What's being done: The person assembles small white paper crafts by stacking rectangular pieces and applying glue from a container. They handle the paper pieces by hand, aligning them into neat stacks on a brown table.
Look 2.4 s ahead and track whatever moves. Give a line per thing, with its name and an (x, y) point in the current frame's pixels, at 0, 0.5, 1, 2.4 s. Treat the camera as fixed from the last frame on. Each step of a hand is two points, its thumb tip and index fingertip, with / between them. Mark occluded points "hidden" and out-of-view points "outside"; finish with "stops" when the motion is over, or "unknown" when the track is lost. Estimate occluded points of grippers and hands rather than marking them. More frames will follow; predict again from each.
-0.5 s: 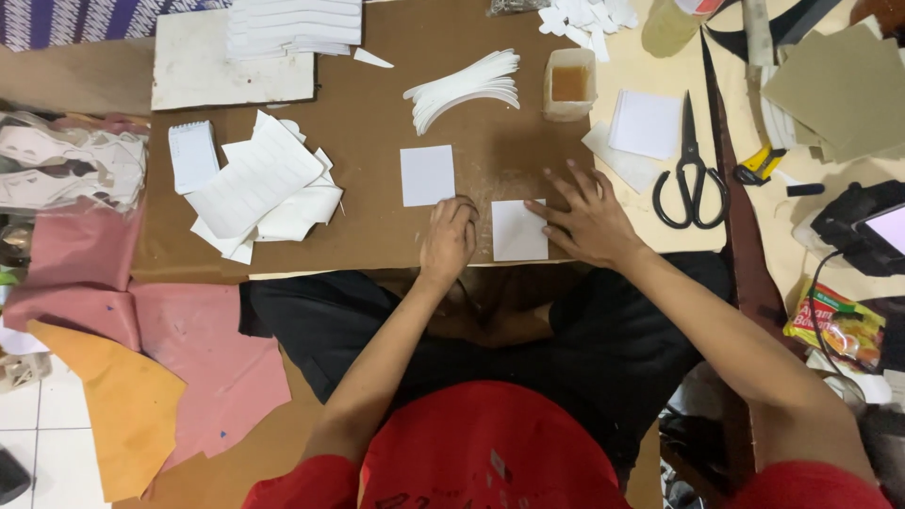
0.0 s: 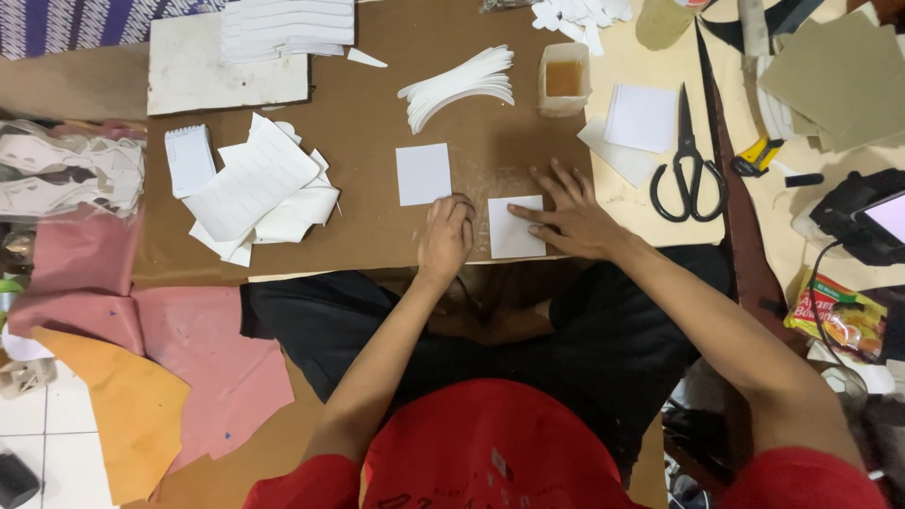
right hand: (532, 230)/(513, 211) (527, 273)/(511, 242) (529, 281)/(517, 250) (531, 280)/(532, 245)

